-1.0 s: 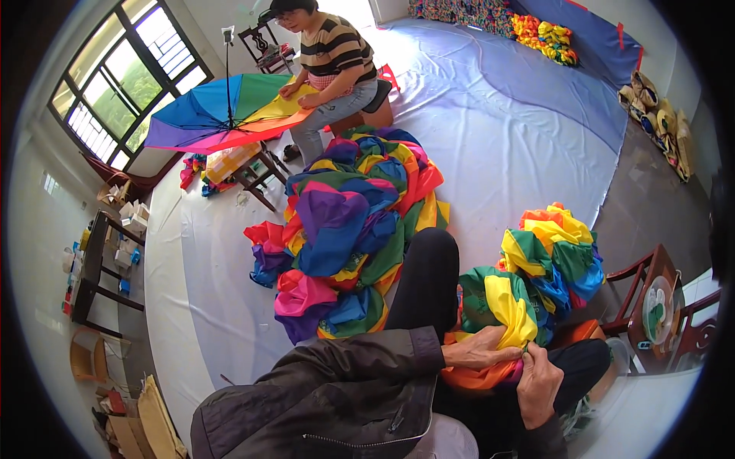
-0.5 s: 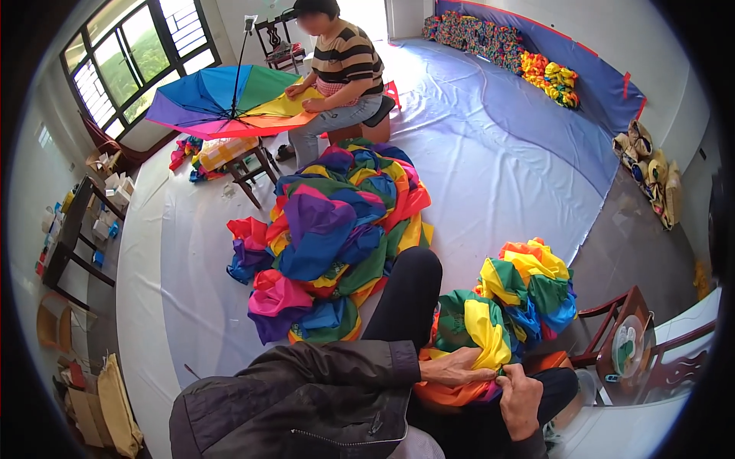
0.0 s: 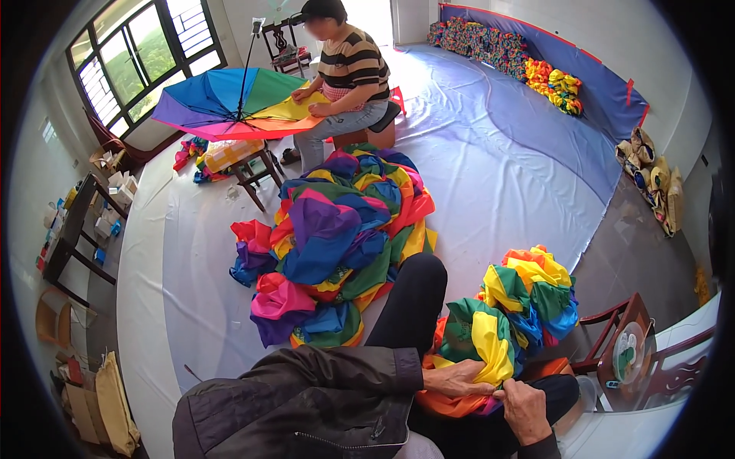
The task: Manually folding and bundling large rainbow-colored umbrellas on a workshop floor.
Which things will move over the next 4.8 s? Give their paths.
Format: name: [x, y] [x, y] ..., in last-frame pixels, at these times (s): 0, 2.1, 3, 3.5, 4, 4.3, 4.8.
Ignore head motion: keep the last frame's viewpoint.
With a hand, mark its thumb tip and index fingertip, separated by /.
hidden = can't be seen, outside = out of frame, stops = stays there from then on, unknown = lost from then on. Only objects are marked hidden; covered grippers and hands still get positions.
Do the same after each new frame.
rainbow umbrella canopy: [473, 353] [471, 366] stops
left hand: [493, 390]/[479, 380] [470, 415]/[468, 401] [466, 420]/[469, 405] [470, 415]/[469, 400] stops
right hand: [497, 391]/[509, 394] [486, 414]/[488, 422] [479, 422]/[481, 430] [485, 415]/[493, 415] [486, 412]/[496, 414] [481, 415]/[489, 418] [482, 418]/[492, 416]

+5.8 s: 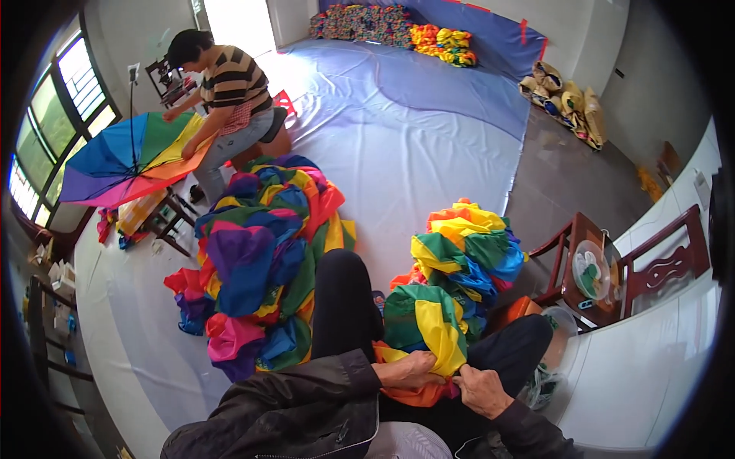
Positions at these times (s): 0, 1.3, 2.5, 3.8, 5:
rainbow umbrella canopy: [425, 339] [420, 322] [417, 330] [420, 336] [421, 337]
left hand: [442, 385]/[443, 369] [439, 352]/[440, 338] [436, 369]/[436, 352] [447, 372]/[444, 356] [437, 381]/[431, 365]
right hand: [454, 380]/[466, 379] [448, 345]/[459, 345] [447, 360]/[459, 361] [461, 361]/[465, 371] [452, 374]/[459, 377]

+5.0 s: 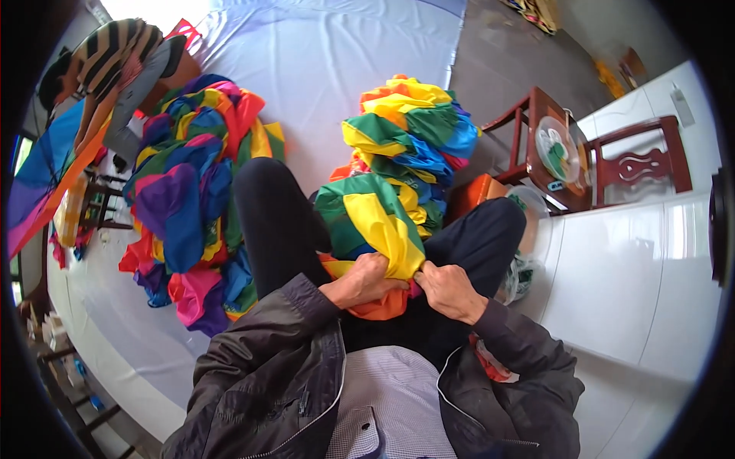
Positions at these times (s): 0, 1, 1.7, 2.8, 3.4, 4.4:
rainbow umbrella canopy: [373, 239] [378, 238] [380, 241] [385, 228] [385, 231] [398, 251]
left hand: [403, 288]/[393, 269] [399, 289]/[391, 269] [396, 283]/[393, 264] [387, 258]/[382, 242] [341, 210]/[352, 208] [412, 216]/[421, 217]
right hand: [418, 277]/[426, 279] [411, 283]/[428, 281] [412, 279]/[428, 277] [392, 256]/[410, 247] [443, 241]/[445, 229] [399, 250]/[399, 232]

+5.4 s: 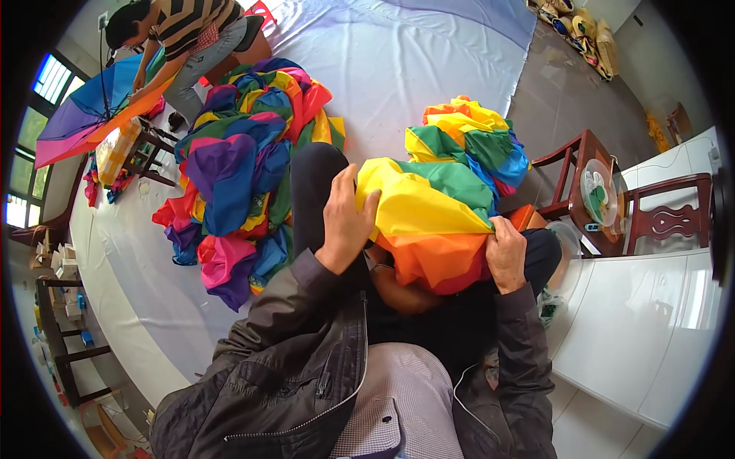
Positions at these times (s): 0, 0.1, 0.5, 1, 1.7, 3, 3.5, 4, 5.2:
rainbow umbrella canopy: [434, 224] [438, 221] [448, 238] [377, 88] [252, 123] stops
rainbow umbrella canopy: [406, 202] [406, 202] [406, 202] [406, 202] [431, 213] [449, 198] [451, 198] [451, 204] [444, 203]
left hand: [380, 194]/[366, 179] [397, 208]/[378, 174] [458, 267]/[460, 218] [362, 106]/[351, 93] [320, 126]/[319, 116] [429, 177]/[428, 163] [415, 176]/[424, 177] [424, 193]/[428, 202] [426, 207]/[427, 195]
right hand: [493, 230]/[490, 220] [492, 230]/[487, 219] [498, 237]/[490, 220] [486, 259]/[483, 246] [467, 209]/[471, 202] [495, 186]/[486, 171] [445, 196]/[449, 195] [443, 199]/[443, 197] [450, 226]/[454, 220]

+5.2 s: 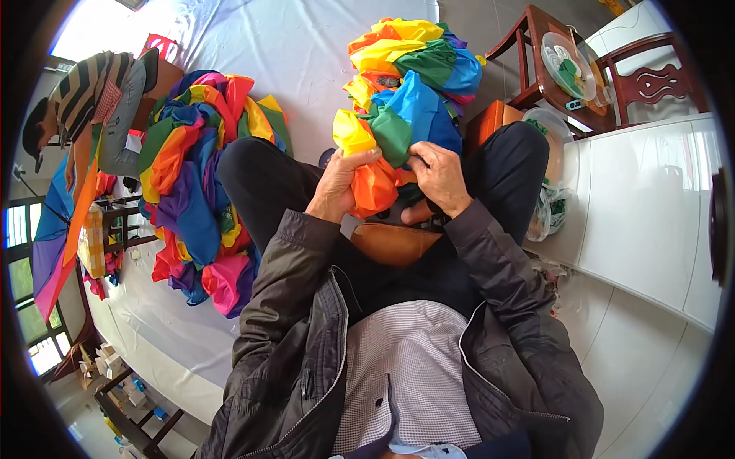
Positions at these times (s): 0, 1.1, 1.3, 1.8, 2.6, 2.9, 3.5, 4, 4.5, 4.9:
left hand: [376, 150]/[373, 136] [378, 162]/[375, 154] [374, 162]/[369, 152] [383, 148]/[381, 142] [381, 149]/[372, 138] [386, 158]/[385, 149] [388, 156]/[385, 144] [386, 149]/[387, 145] [370, 134]/[374, 133] [388, 146]/[381, 137]
right hand: [411, 159]/[412, 151] [406, 127]/[411, 129] [408, 127]/[414, 127] [412, 113]/[418, 111] [405, 122]/[416, 121] [406, 127]/[412, 120] [421, 115]/[414, 104] [403, 84]/[397, 74] [400, 134]/[404, 144] [400, 145]/[409, 157]

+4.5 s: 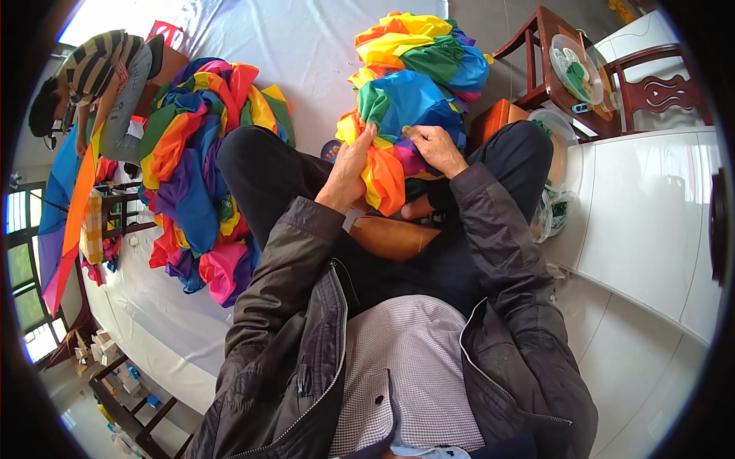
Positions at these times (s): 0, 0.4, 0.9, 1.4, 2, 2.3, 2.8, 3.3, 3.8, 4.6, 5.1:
small green plastic cap: hidden hidden hidden hidden hidden hidden [530, 151] [496, 150] [427, 152] [412, 151] [412, 152]
left hand: [375, 127]/[379, 126] [392, 139]/[386, 129] [391, 141]/[387, 134] [386, 139]/[383, 135] [392, 140]/[391, 131] [370, 142]/[372, 137] [376, 144]/[378, 141] [387, 144]/[388, 140] [394, 142]/[394, 137] [398, 146]/[395, 139] [404, 151]/[397, 139]
right hand: [405, 128]/[408, 138] [404, 139]/[412, 151] [396, 124]/[404, 133] [398, 124]/[410, 141] [398, 121]/[408, 134] [448, 109]/[452, 114] [530, 155]/[531, 151] [540, 153]/[544, 157] [441, 150]/[445, 144] [417, 156]/[423, 150] [417, 157]/[423, 151]

